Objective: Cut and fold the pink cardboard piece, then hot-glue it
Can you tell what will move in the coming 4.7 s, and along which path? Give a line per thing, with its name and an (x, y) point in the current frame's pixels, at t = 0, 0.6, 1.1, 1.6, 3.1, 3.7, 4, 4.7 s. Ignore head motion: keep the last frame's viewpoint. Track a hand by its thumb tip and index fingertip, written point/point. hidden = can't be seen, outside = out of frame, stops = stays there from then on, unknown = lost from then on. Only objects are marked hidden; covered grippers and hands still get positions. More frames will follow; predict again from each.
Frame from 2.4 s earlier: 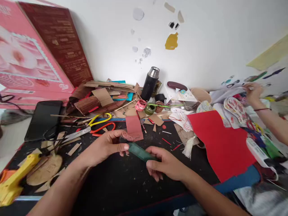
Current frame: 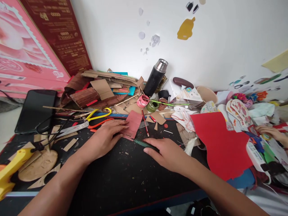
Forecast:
green utility knife: (145, 145) (140, 142) (140, 141) (140, 140) (143, 142) (141, 141) stops
right hand: (145, 149)/(142, 144) (141, 146)/(139, 143) (141, 146)/(141, 143) (142, 143)/(146, 144) (146, 146)/(149, 145) (143, 145)/(145, 144) (142, 145)/(145, 144) (141, 143)/(145, 143)

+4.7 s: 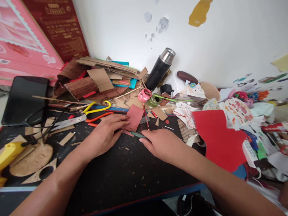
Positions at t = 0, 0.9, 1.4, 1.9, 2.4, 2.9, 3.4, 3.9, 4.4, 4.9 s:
green utility knife: (140, 136) (141, 137) (143, 137) (144, 138) (142, 137) (142, 139) (142, 154) (137, 147) (142, 149) (142, 149)
pink cardboard piece with brown back: (133, 119) (133, 119) (133, 120) (133, 120) (133, 120) (134, 120) (132, 121) (135, 120) (138, 119) (136, 110)
left hand: (124, 129)/(133, 124) (124, 129)/(131, 124) (125, 129)/(131, 124) (124, 129)/(132, 125) (124, 130)/(132, 124) (125, 130)/(133, 124) (122, 128)/(127, 114) (122, 128)/(128, 112) (126, 122)/(124, 119) (127, 121)/(125, 120)
right hand: (142, 139)/(145, 139) (144, 141)/(149, 140) (147, 141)/(151, 140) (147, 142)/(152, 141) (146, 141)/(150, 141) (145, 142)/(148, 141) (144, 160)/(142, 148) (140, 147)/(139, 140) (140, 140)/(138, 139) (142, 110)/(139, 120)

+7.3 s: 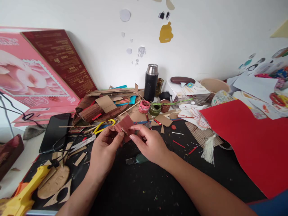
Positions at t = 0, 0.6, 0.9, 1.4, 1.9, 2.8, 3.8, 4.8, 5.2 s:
green utility knife: (142, 158) (142, 158) (142, 158) (139, 156) (152, 157) (151, 145) (146, 139) (144, 137) (148, 139)
pink cardboard piece with brown back: (126, 127) (126, 129) (125, 132) (123, 138) (124, 142) (130, 155) (132, 152) stops
left hand: (127, 131)/(122, 132) (124, 131)/(116, 119) (125, 131)/(121, 127) (122, 130)/(121, 130) (119, 133)/(121, 130) (130, 146)/(136, 142) (124, 151)/(137, 146) (125, 154)/(137, 149) (125, 153)/(136, 148)
right hand: (132, 136)/(129, 129) (134, 128)/(134, 134) (134, 128)/(134, 134) (139, 155)/(139, 138) (154, 159)/(148, 154) (155, 150)/(151, 143) (152, 145)/(149, 137) (155, 143)/(151, 136) (157, 145)/(155, 139)

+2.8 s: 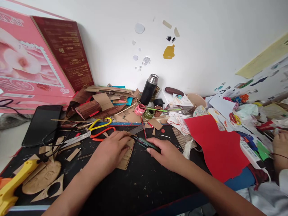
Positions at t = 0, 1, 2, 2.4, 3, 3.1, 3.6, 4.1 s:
green utility knife: (147, 144) (142, 140) (140, 137) (143, 139) (141, 139) (141, 139) (140, 138) (139, 137)
left hand: (126, 144)/(131, 141) (120, 149)/(130, 144) (120, 151)/(131, 147) stops
right hand: (148, 149)/(144, 143) (145, 144)/(142, 138) (148, 143)/(144, 137) (150, 144)/(148, 139) (152, 145)/(147, 140) (149, 145)/(148, 142) (146, 144)/(145, 139) (145, 142)/(145, 138)

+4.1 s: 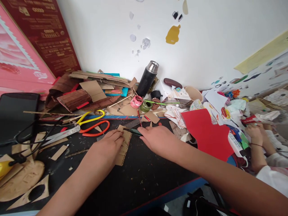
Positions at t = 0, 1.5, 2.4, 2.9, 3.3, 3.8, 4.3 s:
green utility knife: (136, 132) (138, 134) (146, 140) (148, 137) (143, 137) (139, 136) (136, 135)
pink cardboard piece with brown back: (123, 145) (123, 144) (130, 147) (131, 147) (131, 148) (132, 147) (134, 147)
left hand: (116, 146)/(124, 141) (118, 144)/(123, 144) (123, 148)/(127, 144) (123, 148)/(128, 143) (123, 149)/(128, 142) (121, 150)/(127, 144) (124, 150)/(128, 143)
right hand: (142, 137)/(141, 133) (145, 139)/(144, 136) (149, 145)/(147, 139) (150, 142)/(147, 136) (146, 142)/(144, 136) (144, 143)/(146, 140) (148, 143)/(142, 136)

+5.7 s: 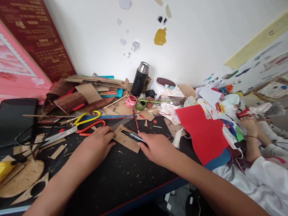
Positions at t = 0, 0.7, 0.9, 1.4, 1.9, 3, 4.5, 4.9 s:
green utility knife: (135, 137) (131, 138) (130, 138) (127, 137) (127, 138) (130, 139) (127, 137) (126, 137)
left hand: (115, 140)/(116, 141) (113, 135)/(114, 136) stops
right hand: (140, 144)/(138, 138) (136, 143)/(135, 137) (134, 143)/(134, 138) (137, 144)/(133, 138) (138, 148)/(131, 136) (135, 146)/(135, 140) (134, 144)/(133, 138) (137, 145)/(132, 140)

